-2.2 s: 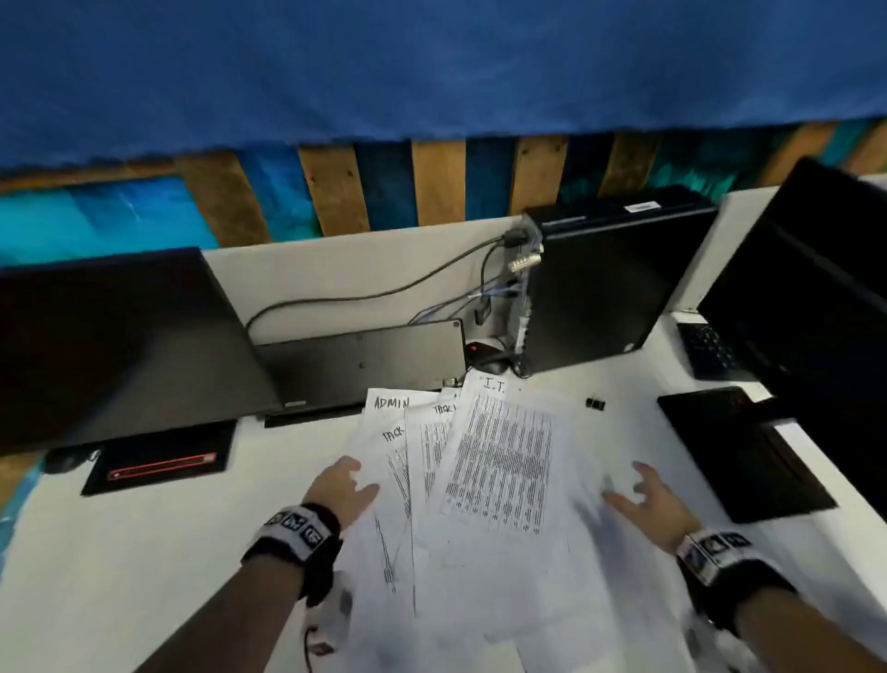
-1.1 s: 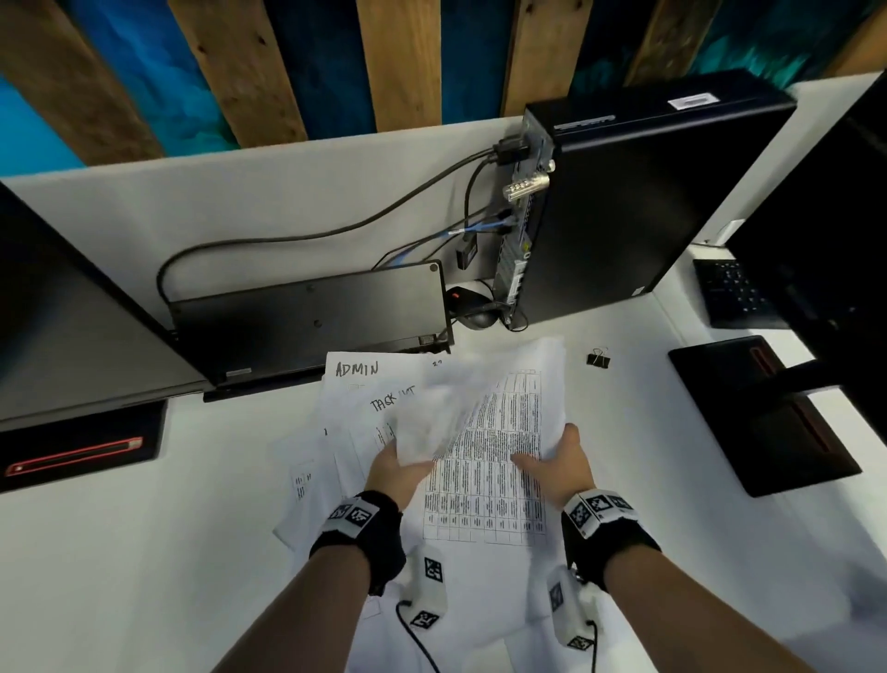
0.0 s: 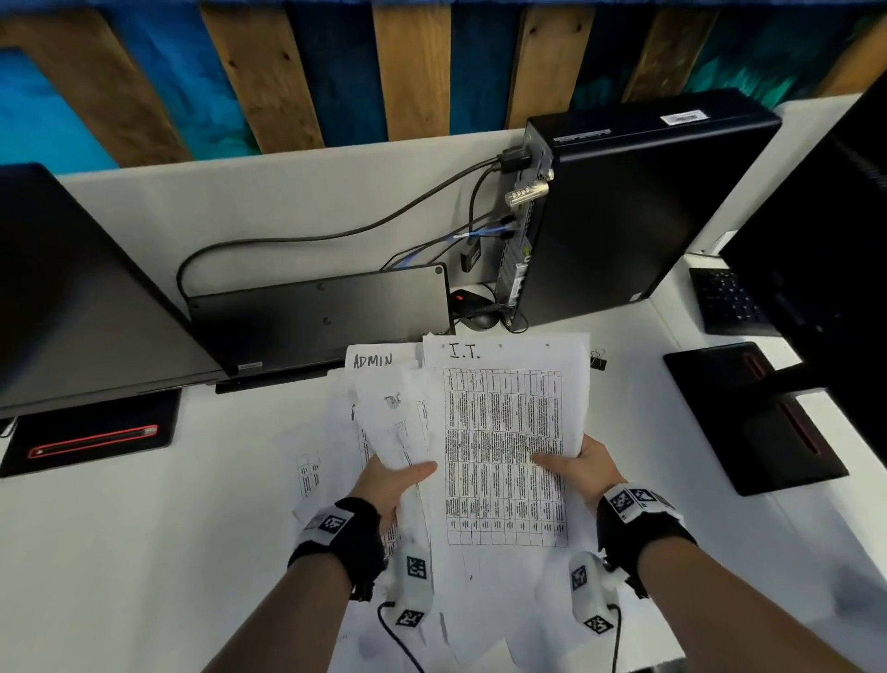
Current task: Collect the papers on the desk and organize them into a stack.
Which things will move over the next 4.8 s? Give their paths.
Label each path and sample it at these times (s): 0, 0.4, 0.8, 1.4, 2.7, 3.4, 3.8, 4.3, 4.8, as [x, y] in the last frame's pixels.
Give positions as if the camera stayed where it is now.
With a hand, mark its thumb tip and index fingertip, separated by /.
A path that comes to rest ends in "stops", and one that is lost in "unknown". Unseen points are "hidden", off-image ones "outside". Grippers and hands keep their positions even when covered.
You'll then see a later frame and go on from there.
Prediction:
stack of printed white papers: [485, 465] [487, 463] [482, 470] [473, 471] [426, 403] [475, 499] [494, 491] [479, 511] [439, 355]
left hand: [441, 469]/[427, 454] [468, 459]/[450, 438] [390, 448]/[359, 447] [385, 489]/[340, 469] [285, 334]/[269, 318] [438, 497]/[424, 475] [348, 452]/[280, 481] [429, 481]/[400, 463] [336, 395]/[325, 340]
right hand: [532, 463]/[537, 444] [523, 456]/[537, 441] [536, 455]/[548, 452] [541, 457]/[552, 455] [557, 467]/[568, 468] [511, 478]/[537, 474] [554, 477]/[601, 460] [520, 492]/[556, 483] [533, 384]/[543, 363]

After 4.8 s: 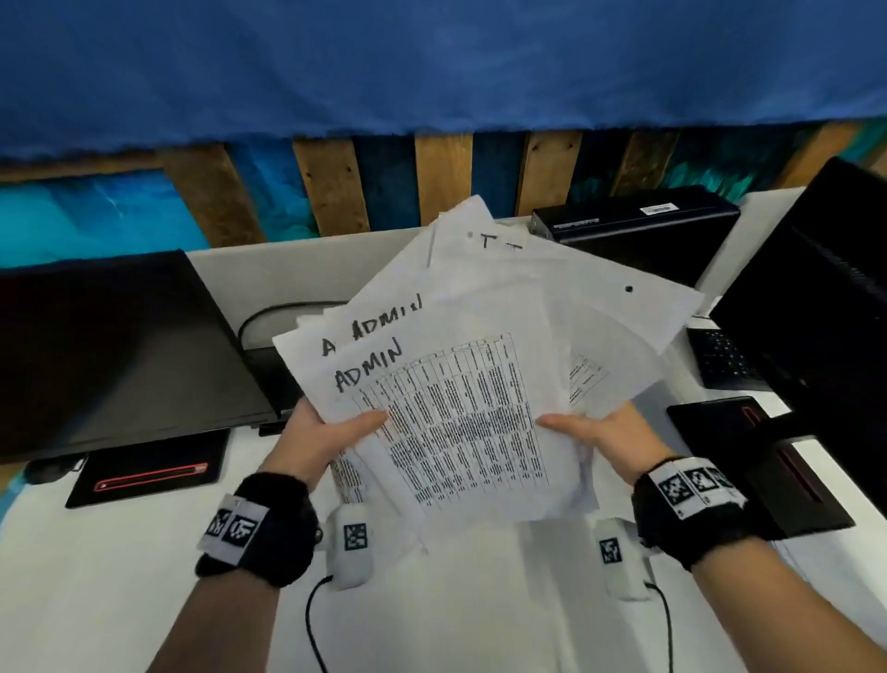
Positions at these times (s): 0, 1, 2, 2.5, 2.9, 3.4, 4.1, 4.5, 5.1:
stack of printed white papers: [464, 395] [485, 446] [472, 420] [468, 385] [464, 387] [457, 405] [445, 402] [440, 401] [449, 402]
left hand: [385, 423]/[373, 382] [427, 454]/[395, 420] [421, 424]/[399, 360] [421, 387]/[392, 360] [411, 393]/[375, 358] [386, 385]/[373, 371] [399, 363]/[395, 351] [383, 359]/[366, 344] [385, 376]/[381, 357]
right hand: [543, 421]/[551, 405] [536, 455]/[534, 429] [549, 431]/[529, 408] [511, 389]/[525, 356] [528, 397]/[537, 346] [509, 396]/[526, 356] [505, 371]/[538, 301] [507, 370]/[548, 315] [520, 389]/[516, 353]

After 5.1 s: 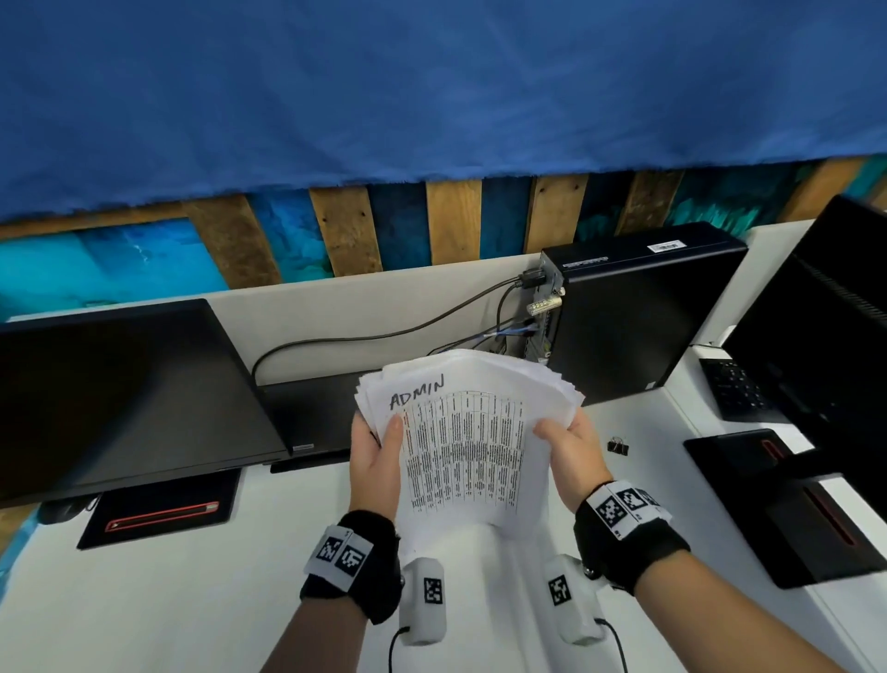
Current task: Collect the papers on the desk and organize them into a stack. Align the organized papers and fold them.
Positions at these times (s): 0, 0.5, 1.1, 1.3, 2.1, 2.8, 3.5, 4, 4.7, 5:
stack of printed white papers: [463, 444] [463, 447] [463, 448] [465, 444] [483, 471] [469, 466] [462, 498] [458, 491] [451, 478] [444, 484]
left hand: [399, 418]/[394, 399] [396, 440]/[383, 416] [397, 414]/[360, 374] [407, 423]/[400, 404] [435, 430]/[430, 421] [364, 474]/[363, 460] [350, 482]/[356, 495] [342, 474]/[357, 492] [370, 492]/[358, 479] [359, 488]/[355, 469]
right hand: [534, 430]/[529, 393] [529, 443]/[543, 399] [525, 432]/[534, 389] [523, 438]/[528, 404] [494, 434]/[497, 397] [557, 466]/[556, 443] [544, 489]/[556, 459] [562, 434]/[561, 436] [524, 459]/[549, 420] [519, 486]/[542, 416]

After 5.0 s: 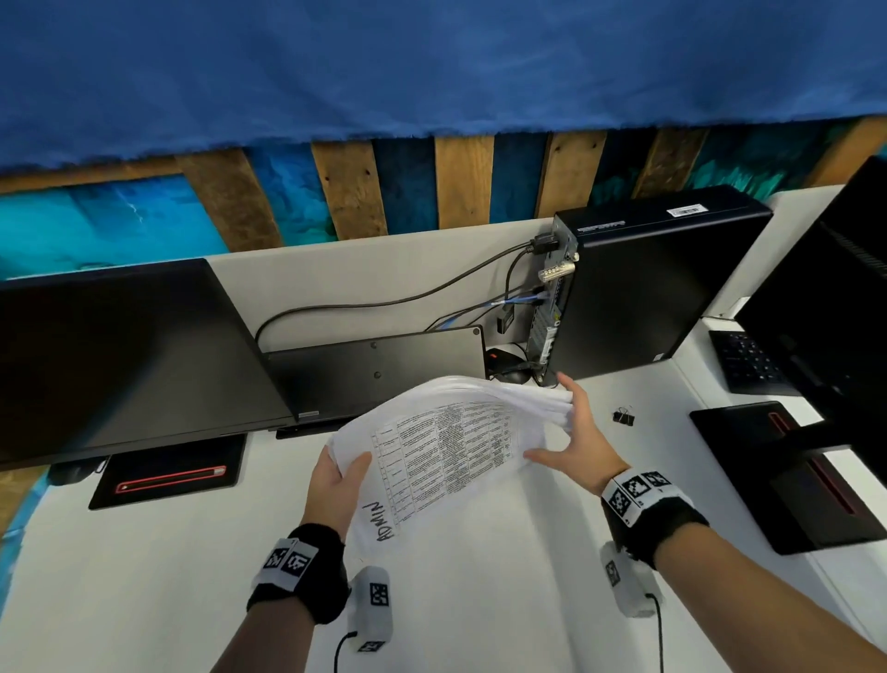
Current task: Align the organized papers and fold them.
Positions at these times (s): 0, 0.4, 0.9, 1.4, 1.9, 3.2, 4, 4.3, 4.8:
stack of printed white papers: [450, 451] [453, 449] [464, 455] [503, 446] [475, 438] [462, 426] [456, 412] stops
left hand: [366, 454]/[361, 435] [352, 456]/[355, 438] [379, 475]/[364, 464] [399, 447]/[345, 377] [438, 409]/[432, 392] [391, 395]/[376, 390] [385, 366]/[392, 342] [371, 359]/[382, 362] [382, 372]/[390, 373]
right hand: [526, 454]/[551, 385] [550, 417]/[549, 397] [538, 453]/[543, 447] [543, 381]/[538, 367] [534, 373]/[580, 293] [501, 411]/[518, 388] [501, 400]/[505, 376] [503, 393]/[508, 372] [509, 389]/[508, 372]

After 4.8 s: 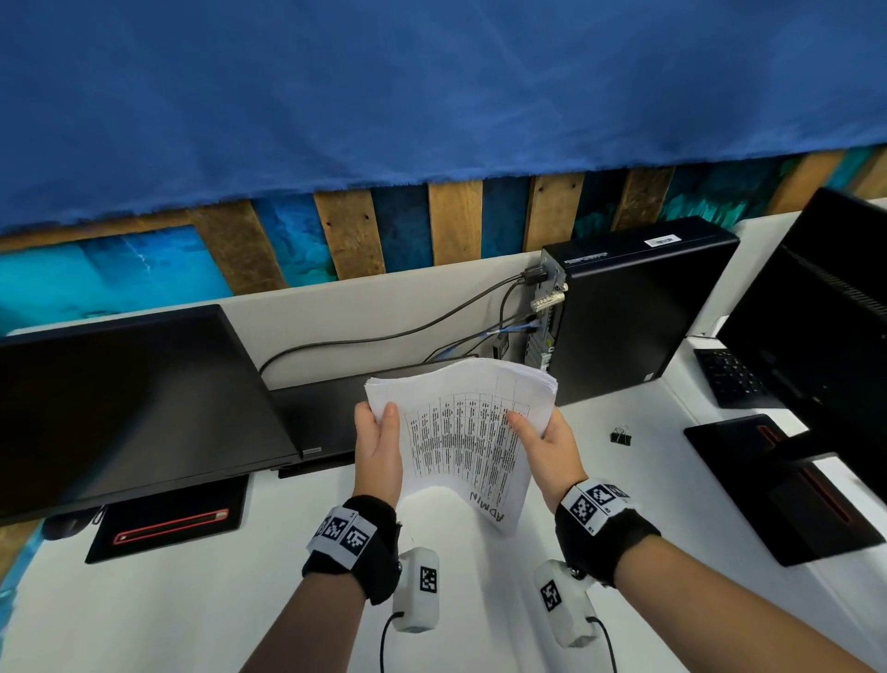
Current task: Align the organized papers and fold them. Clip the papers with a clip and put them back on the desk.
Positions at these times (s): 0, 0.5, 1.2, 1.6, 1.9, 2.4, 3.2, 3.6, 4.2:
stack of printed white papers: [463, 437] [472, 456] [507, 443] [509, 418] [512, 423] [510, 425] [520, 445] [515, 470] [507, 477]
black binder clip: [621, 437] [621, 437] [621, 437] [621, 437] [621, 437] [621, 437] [614, 415] [542, 320] [465, 391]
left hand: [390, 405]/[397, 406] [399, 403]/[402, 399] [434, 381]/[433, 377] [454, 400]/[449, 383] [448, 393]/[451, 379] [447, 360]/[458, 362] [456, 390]/[463, 383] [452, 419]/[460, 411] [450, 429]/[461, 422]
right hand: [511, 415]/[509, 399] [529, 415]/[531, 394] [559, 398]/[556, 375] [552, 408]/[547, 390] [562, 402]/[552, 387] [614, 391]/[612, 392] [617, 406]/[623, 409] [548, 337]/[551, 305] [468, 398]/[473, 381]

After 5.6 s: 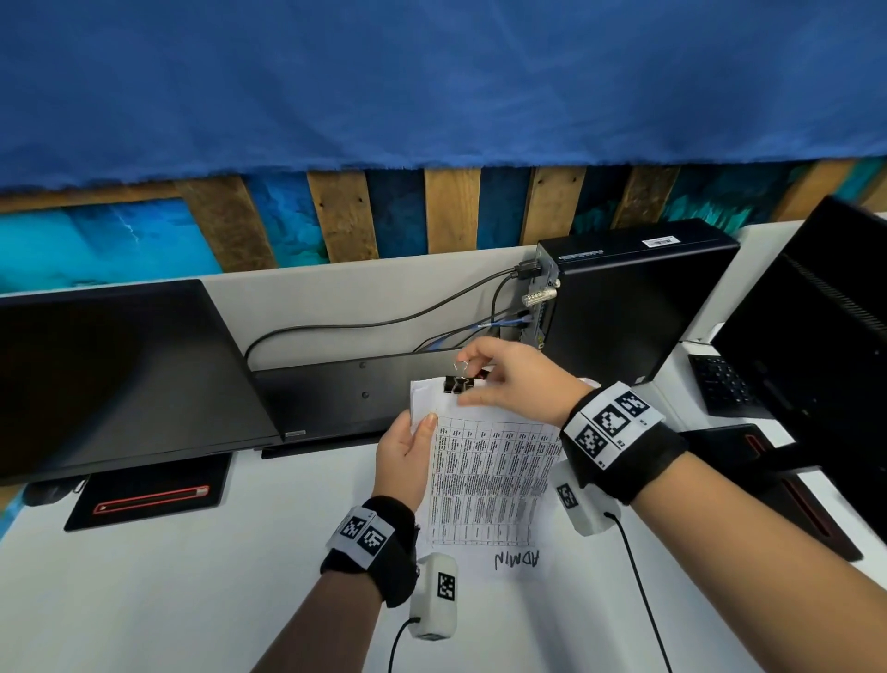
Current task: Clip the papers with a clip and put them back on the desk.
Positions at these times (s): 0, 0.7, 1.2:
stack of printed white papers: [488, 476] [456, 433] [450, 527]
black binder clip: [459, 383] [395, 318] [408, 412]
left hand: [432, 416]/[444, 413] [382, 391]/[381, 377] [390, 524]/[384, 517]
right hand: [454, 403]/[454, 372] [497, 412]/[496, 394] [494, 504]/[500, 475]

